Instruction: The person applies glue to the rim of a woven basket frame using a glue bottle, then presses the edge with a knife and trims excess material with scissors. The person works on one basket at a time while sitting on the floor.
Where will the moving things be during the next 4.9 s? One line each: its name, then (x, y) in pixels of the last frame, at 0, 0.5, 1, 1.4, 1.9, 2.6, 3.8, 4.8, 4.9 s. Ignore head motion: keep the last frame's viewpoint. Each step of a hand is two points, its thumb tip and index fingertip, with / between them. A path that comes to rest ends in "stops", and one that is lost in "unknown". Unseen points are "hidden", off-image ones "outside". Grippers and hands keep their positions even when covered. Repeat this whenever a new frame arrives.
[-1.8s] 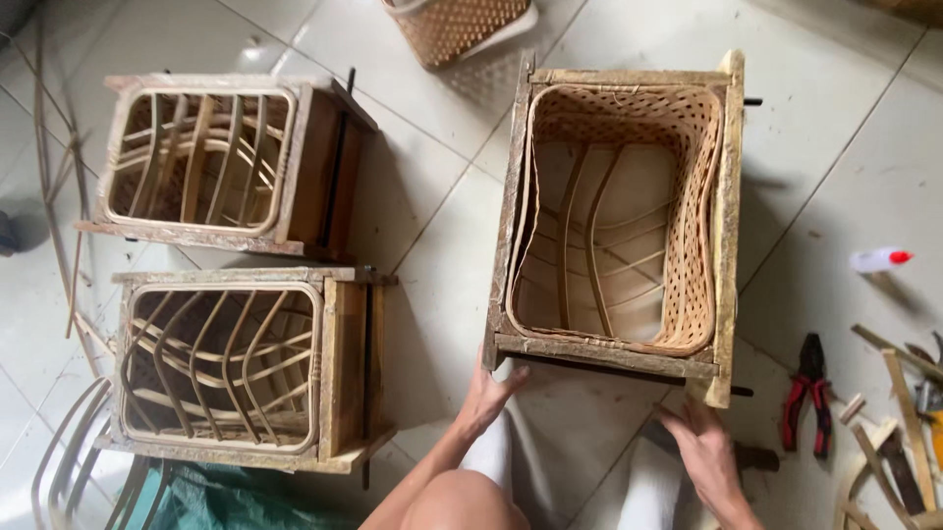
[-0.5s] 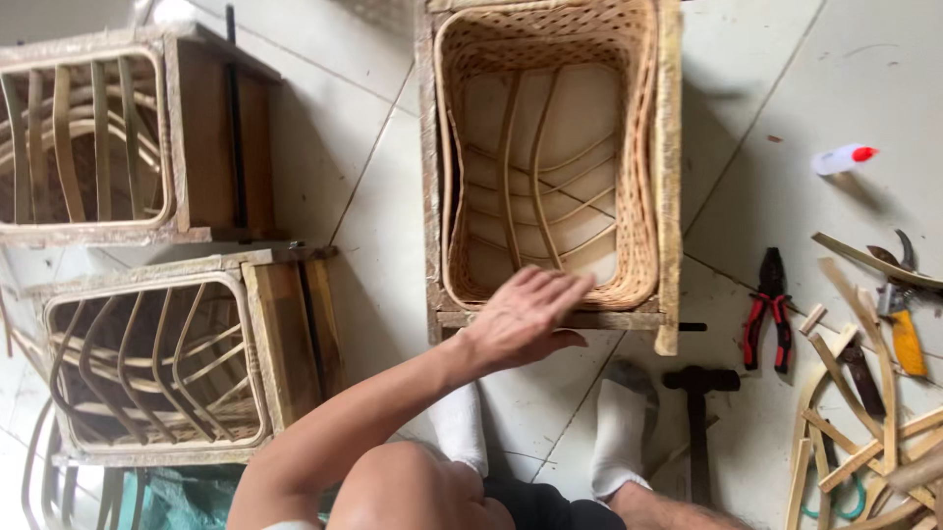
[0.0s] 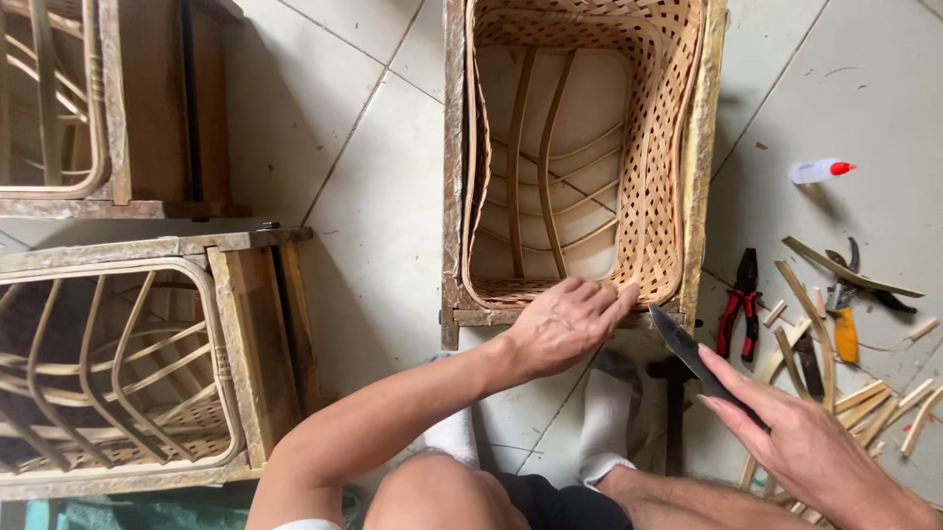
black-bladed knife with wooden handle: (722, 383) (751, 382) (733, 373) (749, 382) (589, 364) (556, 334) (542, 170) (666, 160) (755, 208)
left hand: (600, 324)/(633, 276) (611, 331)/(648, 284) (610, 327)/(647, 284) (568, 315)/(602, 278) (470, 291)/(448, 246) (482, 296)/(439, 239) (491, 279)/(431, 224) (494, 283)/(440, 224) (528, 317)/(503, 251)
right hand: (710, 411)/(707, 342) (741, 401)/(724, 353) (721, 384)/(700, 342) (724, 396)/(704, 348) (582, 377)/(571, 337) (534, 354)/(536, 332) (544, 187)/(498, 162) (669, 183)/(653, 148) (757, 234)/(738, 192)

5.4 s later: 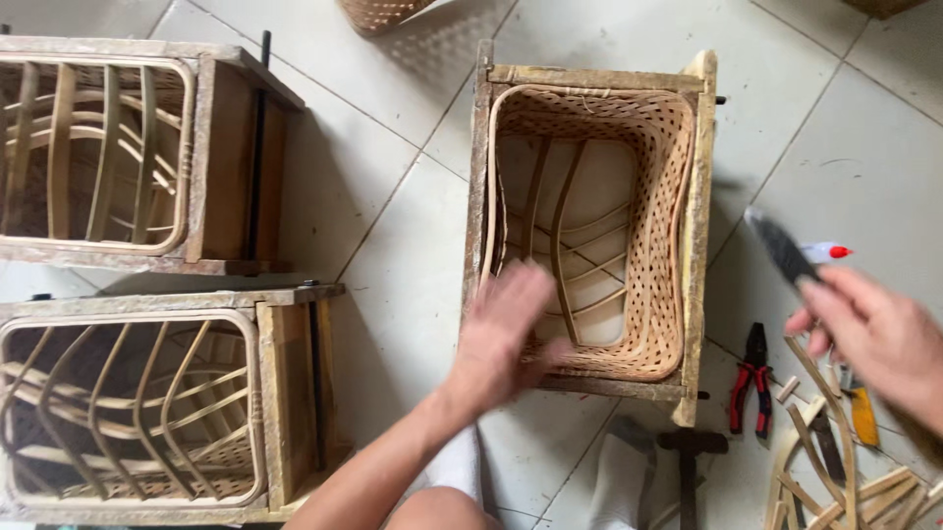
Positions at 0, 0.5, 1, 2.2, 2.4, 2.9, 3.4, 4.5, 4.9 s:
black-bladed knife with wooden handle: (810, 287) (679, 59) outside (801, 69) (792, 59) (780, 30) (799, 65) (786, 295) (818, 385)
left hand: (563, 358)/(538, 284) (506, 227)/(463, 189) (517, 193)/(463, 140) (569, 74)/(595, 41) (575, 86)/(586, 69) (586, 80)/(583, 76) (573, 78)/(580, 73) (707, 292)/(650, 221) (696, 308)/(636, 228)
right hand: (811, 295)/(796, 292) (645, 69)/(650, 73) (587, 36)/(588, 31) (749, 85)/(749, 81) (748, 78)/(744, 79) (732, 67)/(736, 68) (767, 90)/(778, 95) (742, 252)/(744, 253) (800, 350)/(799, 339)

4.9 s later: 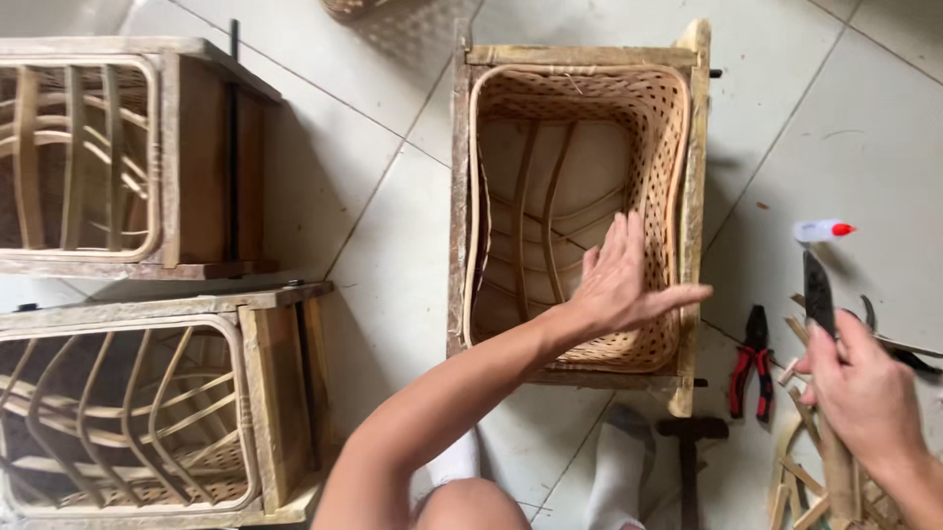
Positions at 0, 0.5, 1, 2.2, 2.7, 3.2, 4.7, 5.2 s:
woven basket in wooden mold frame: (578, 216) (578, 216) (587, 197) (589, 222) stops
black-bladed knife with wooden handle: (828, 368) (755, 292) (755, 292) (755, 292) (789, 315) (651, 416) (757, 384) (716, 443)
left hand: (693, 292)/(628, 209) (502, 282)/(412, 231) (474, 194)/(450, 183) (499, 388)/(505, 357) (496, 384)/(503, 348) (503, 388)/(506, 336) (504, 388)/(493, 342) (439, 366)/(424, 345)
right hand: (808, 331)/(808, 318) (708, 233)/(756, 205) (671, 198)/(686, 208) (755, 402)/(763, 386) (769, 320)/(776, 311) (688, 438)/(660, 389) (744, 415)/(769, 394) (842, 489)/(847, 478)

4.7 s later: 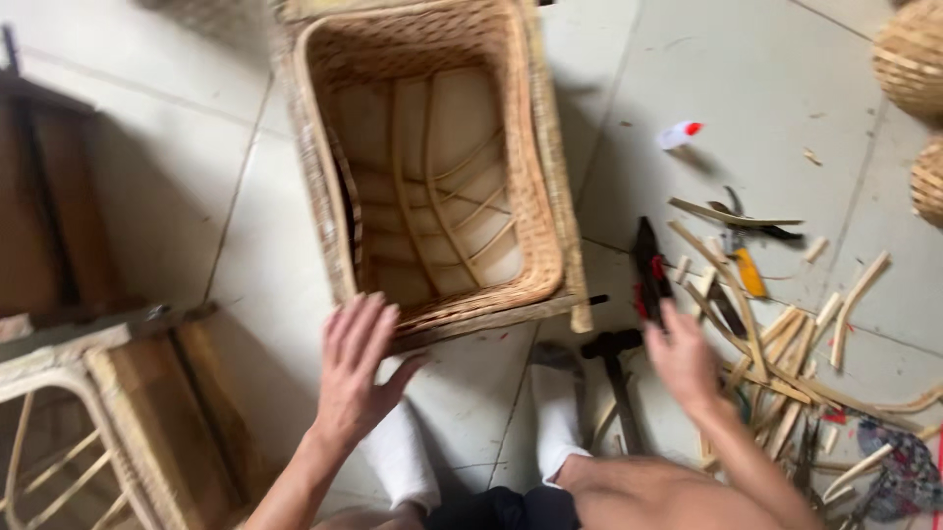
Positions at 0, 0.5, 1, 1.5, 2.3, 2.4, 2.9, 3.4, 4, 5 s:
black-bladed knife with wooden handle: (648, 287) (625, 353) stops
green-handled scissors: (744, 400) (744, 400) (744, 400) (744, 350) (523, 287) (537, 303) (500, 335) (503, 323) (474, 323) (467, 317)
left hand: (413, 353)/(382, 308) (347, 351)/(322, 334) (390, 370)/(368, 336) (407, 365)/(384, 333) (404, 366)/(388, 330) (403, 366)/(389, 330) (386, 365)/(393, 329) (379, 366)/(387, 331) (374, 369)/(386, 326) (368, 374)/(386, 324)
right hand: (649, 320)/(665, 296) (750, 364)/(752, 354) (717, 417)/(737, 389) (775, 350)/(771, 332) (569, 284)/(564, 256) (564, 293)/(569, 264) (541, 347)/(567, 306) (548, 338)/(568, 293) (517, 339)/(546, 293) (500, 341)/(519, 294)

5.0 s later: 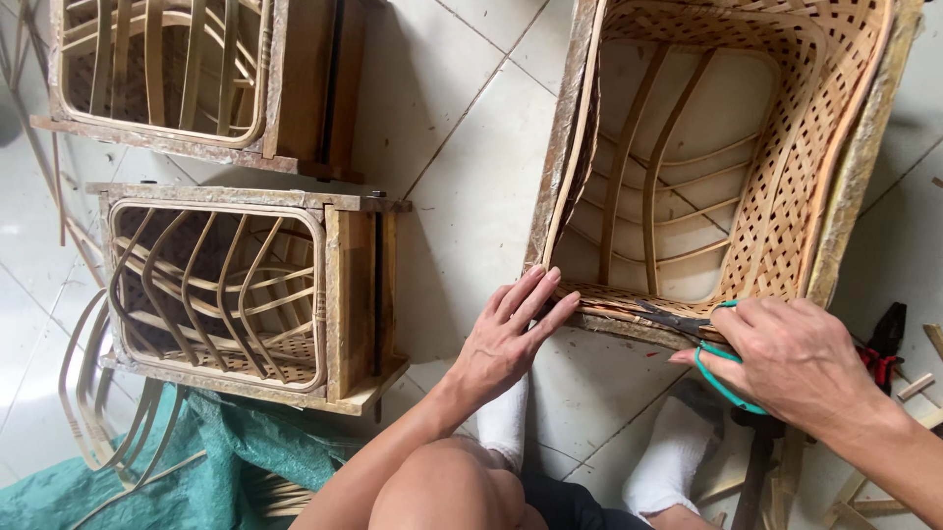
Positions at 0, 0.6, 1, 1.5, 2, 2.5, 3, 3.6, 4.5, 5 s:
green-handled scissors: (704, 336) (701, 328) (686, 325) (677, 319) (677, 319) (674, 319) (738, 295) (653, 324) (645, 319) (644, 320)
left hand: (528, 328)/(573, 294) (527, 326)/(572, 294) (528, 327)/(573, 293) (532, 325)/(573, 293) (535, 324)/(573, 294) (535, 323)/(572, 292) (535, 324)/(572, 294) (533, 325)/(569, 293) (547, 337)/(530, 285) (546, 336)/(522, 286)
right hand: (678, 364)/(725, 327) (682, 367)/(730, 319) (667, 358)/(709, 322) (661, 353)/(697, 313) (662, 350)/(699, 317) (663, 349)/(697, 318) (719, 312)/(736, 284) (635, 350)/(673, 314) (633, 351)/(665, 316) (627, 354)/(670, 308)

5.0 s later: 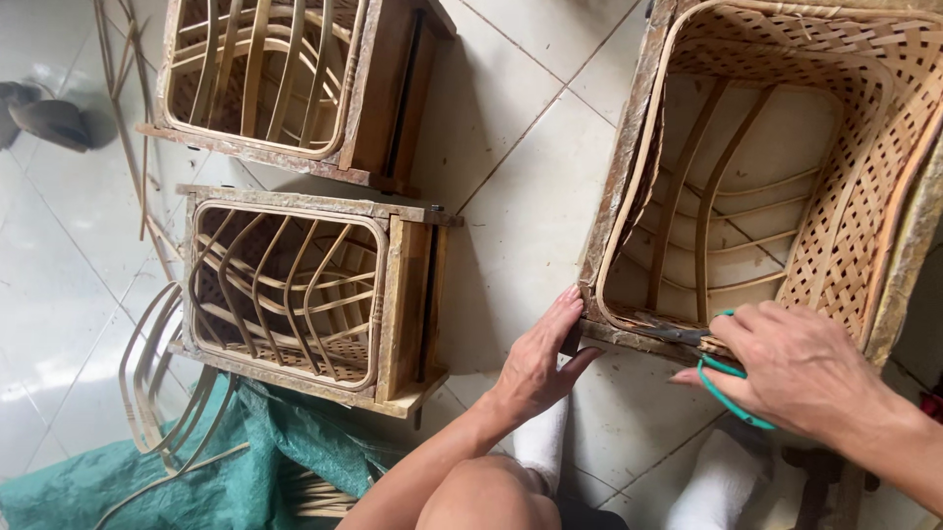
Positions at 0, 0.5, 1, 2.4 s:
green-handled scissors: (701, 346) (685, 351) (683, 348) outside
left hand: (597, 355)/(579, 302) (593, 348)/(613, 311) (592, 348)/(619, 306) (695, 384)/(712, 316)
right hand: (682, 379)/(729, 336) (659, 382)/(708, 346) (660, 378)/(706, 343) outside

